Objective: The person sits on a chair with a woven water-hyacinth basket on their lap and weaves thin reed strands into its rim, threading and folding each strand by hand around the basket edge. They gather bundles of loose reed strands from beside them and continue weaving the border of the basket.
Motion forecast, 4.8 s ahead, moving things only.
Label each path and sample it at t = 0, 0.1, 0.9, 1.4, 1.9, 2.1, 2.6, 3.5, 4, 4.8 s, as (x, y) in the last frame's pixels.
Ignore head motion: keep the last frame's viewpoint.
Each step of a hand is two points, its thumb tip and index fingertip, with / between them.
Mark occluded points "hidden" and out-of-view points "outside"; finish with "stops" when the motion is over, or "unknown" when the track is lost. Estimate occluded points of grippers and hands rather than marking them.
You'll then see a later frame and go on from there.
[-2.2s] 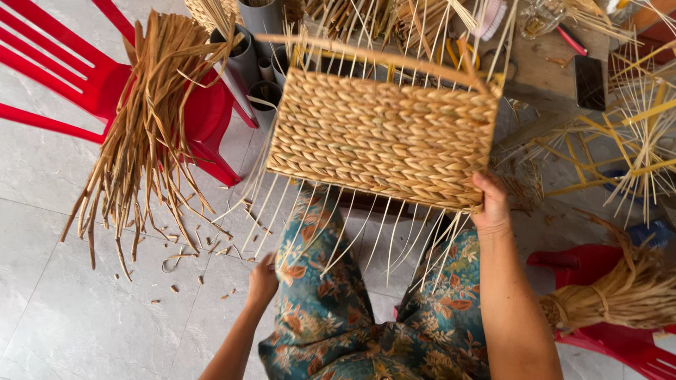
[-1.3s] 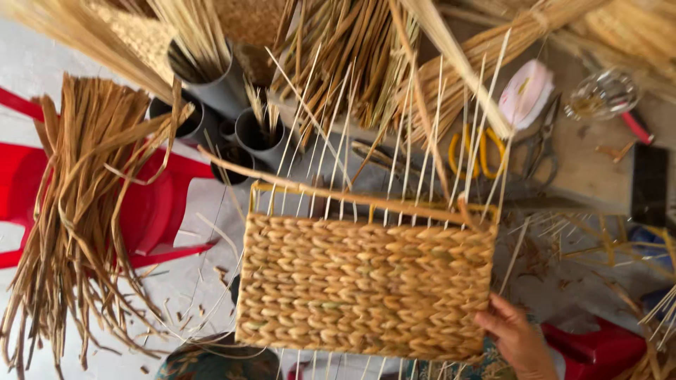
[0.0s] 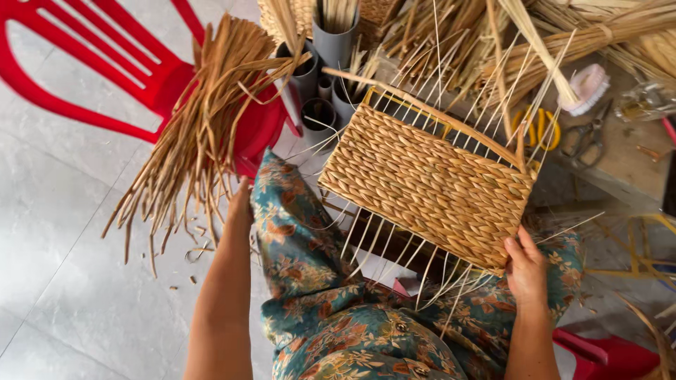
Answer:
woven water-hyacinth basket: (426, 185) (422, 186) (417, 186) (423, 185) (424, 180) (422, 179) (433, 185) (472, 192) (458, 192) (413, 204)
red plastic chair: (169, 90) (164, 89) (166, 91) (176, 101) (184, 127) stops
bundle of loose brown reed strands: (203, 121) (199, 123) (198, 118) (198, 140) (209, 160) stops
long tapered reed strand: (423, 107) (428, 114) (430, 115) (431, 112) (433, 111) (433, 108) (448, 117) (488, 118) (422, 156) (394, 160)
left hand: (242, 165)/(258, 173) (219, 145)/(241, 145) (229, 133)/(244, 137) (221, 165)/(235, 165) (247, 229)/(247, 245) (222, 182)/(226, 179) (355, 129)/(353, 124) (352, 153)/(351, 133) (330, 168)/(329, 147) (312, 192)/(311, 175)
right hand: (508, 240)/(511, 220) (504, 242)/(507, 224) (501, 245)/(506, 228) (505, 247)/(509, 228) (501, 241)/(509, 223) (501, 239)/(506, 222) (503, 247)/(508, 230) (547, 277)/(568, 253) (534, 265)/(546, 254) (499, 267)/(511, 259)

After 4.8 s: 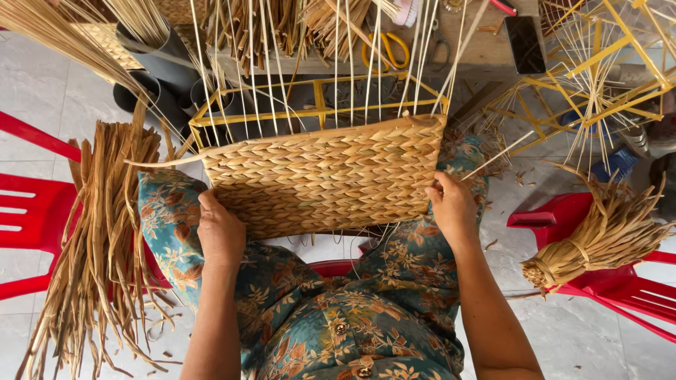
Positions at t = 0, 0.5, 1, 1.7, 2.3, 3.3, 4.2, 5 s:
woven water-hyacinth basket: (325, 172) (319, 164) (319, 157) (317, 154) (315, 158) (316, 154) (316, 153) (341, 159)
long tapered reed strand: (285, 140) (279, 137) (284, 128) (274, 129) (287, 132) (265, 198) (329, 188) (351, 186)
left hand: (225, 210)/(214, 195) (241, 216)/(204, 189) (253, 189)/(255, 179) (346, 135)/(346, 119) (388, 115)/(385, 112) (387, 116)/(378, 102) (334, 140)/(332, 121) (230, 180)/(197, 152)
right hand: (427, 189)/(434, 176) (479, 136)/(478, 122) (427, 106)/(427, 82) (411, 113)/(411, 96) (415, 104)/(417, 99) (406, 104)/(400, 99) (421, 104)/(420, 93) (440, 129)/(437, 123)

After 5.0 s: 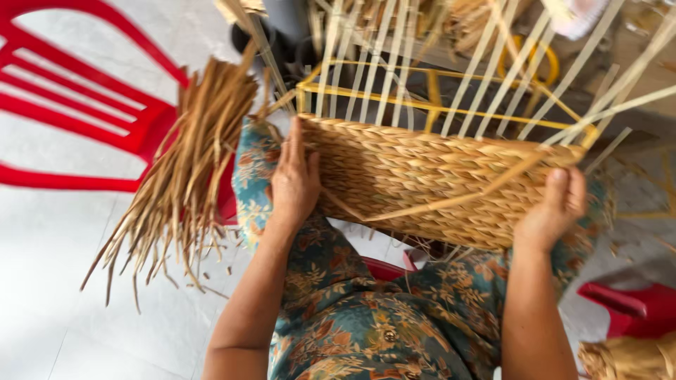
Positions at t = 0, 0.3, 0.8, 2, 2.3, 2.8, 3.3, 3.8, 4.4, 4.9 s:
woven water-hyacinth basket: (433, 174) (443, 169) (437, 167) (416, 151) (408, 156) (406, 157) (406, 156) (404, 156) (402, 156) (409, 159)
long tapered reed strand: (433, 206) (429, 207) (424, 207) (322, 186) (325, 188) (323, 189) (323, 189) (318, 190) (314, 188) (449, 141)
long flat reed strand: hidden hidden hidden (327, 156) (340, 163) (344, 169) (346, 164) (338, 159) (337, 161) (308, 165)
left hand: (312, 154)/(292, 119) (204, 117)/(205, 113) (201, 131)/(191, 132) (448, 199)/(464, 161) (497, 151)/(504, 138) (508, 133)/(507, 130) (515, 137)/(511, 130) (514, 141)/(507, 130) (477, 166)/(510, 120) (462, 128)/(462, 118)
right hand: (556, 173)/(556, 165) (573, 168)/(573, 160) (562, 165)/(563, 156) (479, 191)/(481, 184) (539, 148)/(550, 128) (534, 140)/(542, 139) (532, 148)/(540, 146) (527, 149)/(536, 147) (530, 118)/(537, 118) (496, 138)/(509, 116)

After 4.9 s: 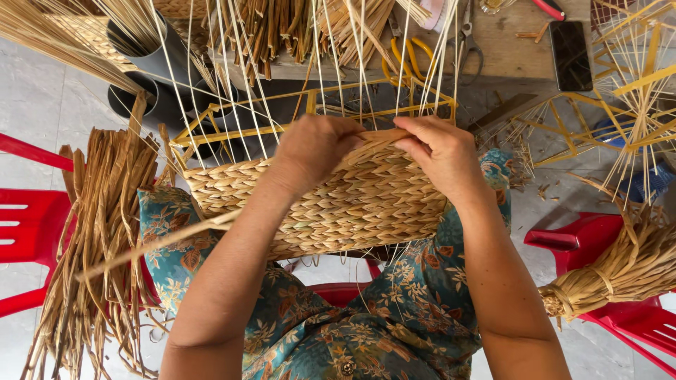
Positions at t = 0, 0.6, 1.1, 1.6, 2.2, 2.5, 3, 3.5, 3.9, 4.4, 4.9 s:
long tapered reed strand: (354, 156) (272, 175) (305, 204) (251, 130) (242, 197) (180, 205) (184, 206) (233, 209) (368, 144) (367, 147) (232, 214)
long flat reed strand: (222, 221) (230, 220) (244, 251) (235, 259) (178, 340) (218, 188) (214, 157) (206, 87) (309, 30) (222, 146) (254, 210)
left hand: (364, 140)/(361, 129) (397, 133)/(396, 131) (381, 116)/(396, 111) (336, 137)/(324, 117) (390, 173)/(377, 142) (375, 137)/(376, 131) (358, 136)/(360, 128) (372, 135)/(368, 129) (381, 120)/(374, 120) (365, 143)/(356, 112) (369, 141)/(351, 147)
right hand: (397, 141)/(399, 119) (410, 121)/(410, 116) (410, 114)/(407, 111) (400, 123)/(395, 117) (400, 118)/(403, 115) (401, 120)/(403, 116) (383, 141)/(384, 117) (392, 121)/(396, 115) (397, 118)/(395, 111) (383, 121)/(379, 116) (383, 123)/(389, 118)

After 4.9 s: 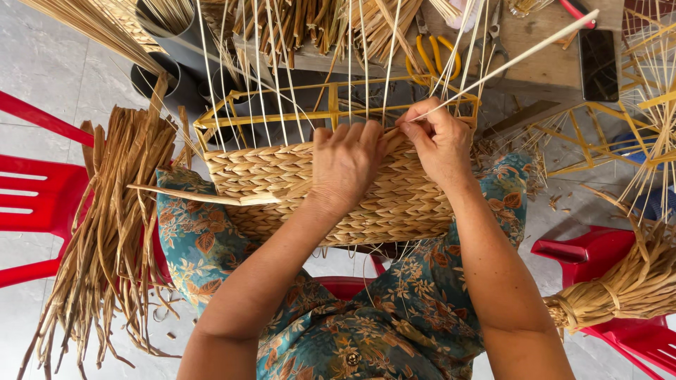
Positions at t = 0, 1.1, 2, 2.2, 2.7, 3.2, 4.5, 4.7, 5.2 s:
long tapered reed strand: (248, 199) (212, 187) (222, 80) (279, 176) (209, 140) (210, 193) (225, 159) (218, 151) (241, 200)
long flat reed strand: (269, 197) (233, 176) (237, 163) (235, 167) (254, 186) (243, 203) (215, 167) (228, 142) (234, 123)
left hand: (389, 137)/(370, 142) (356, 143)/(354, 130) (386, 120)/(378, 119) (385, 112)/(386, 87) (381, 153)/(390, 135) (335, 146)/(325, 142) (335, 130)/(343, 122) (360, 144)/(349, 131) (361, 118)/(359, 91)
right hand: (404, 120)/(411, 116) (382, 140)/(382, 118) (398, 118)/(401, 114) (398, 116)/(402, 113) (393, 117)/(387, 111) (386, 121)/(390, 118) (370, 137)/(370, 121) (379, 124)/(381, 120) (386, 117)/(388, 115)

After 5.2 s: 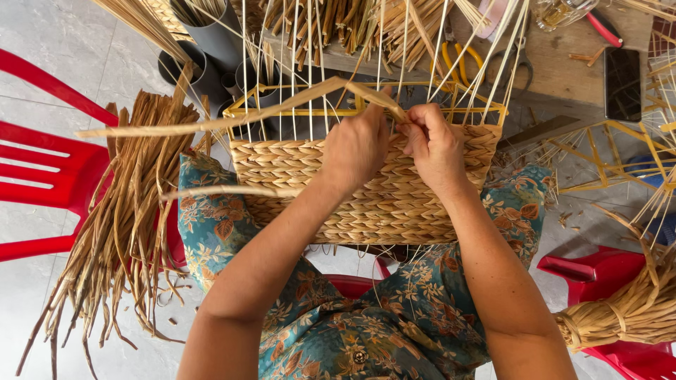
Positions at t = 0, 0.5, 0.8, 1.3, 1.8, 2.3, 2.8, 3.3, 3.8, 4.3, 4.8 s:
long tapered reed strand: (259, 191) (247, 231) (247, 228) (236, 235) (241, 169) (235, 125) (291, 82) (234, 133) (238, 148) (235, 155) (237, 124)
long flat reed strand: (259, 114) (200, 76) (268, 137) (257, 184) (235, 187) (256, 165) (266, 197) (263, 207) (246, 217) (219, 158) (241, 68)
left hand: (384, 119)/(383, 92) (378, 134)/(392, 133) (358, 139)/(351, 111) (370, 159)/(362, 127) (349, 138)/(356, 134) (391, 156)/(372, 154) (383, 115)/(377, 114) (346, 142)/(343, 115) (342, 160)/(339, 128) (347, 146)/(344, 136) (348, 148)/(347, 131)
right hand: (409, 119)/(410, 117) (405, 120)/(398, 116) (398, 126)/(392, 118) (399, 123)/(401, 120) (385, 145)/(388, 123) (388, 126)/(390, 121) (398, 120)/(399, 115) (384, 128)/(380, 122) (383, 123)/(386, 119) (376, 143)/(376, 125) (373, 128)/(378, 120)

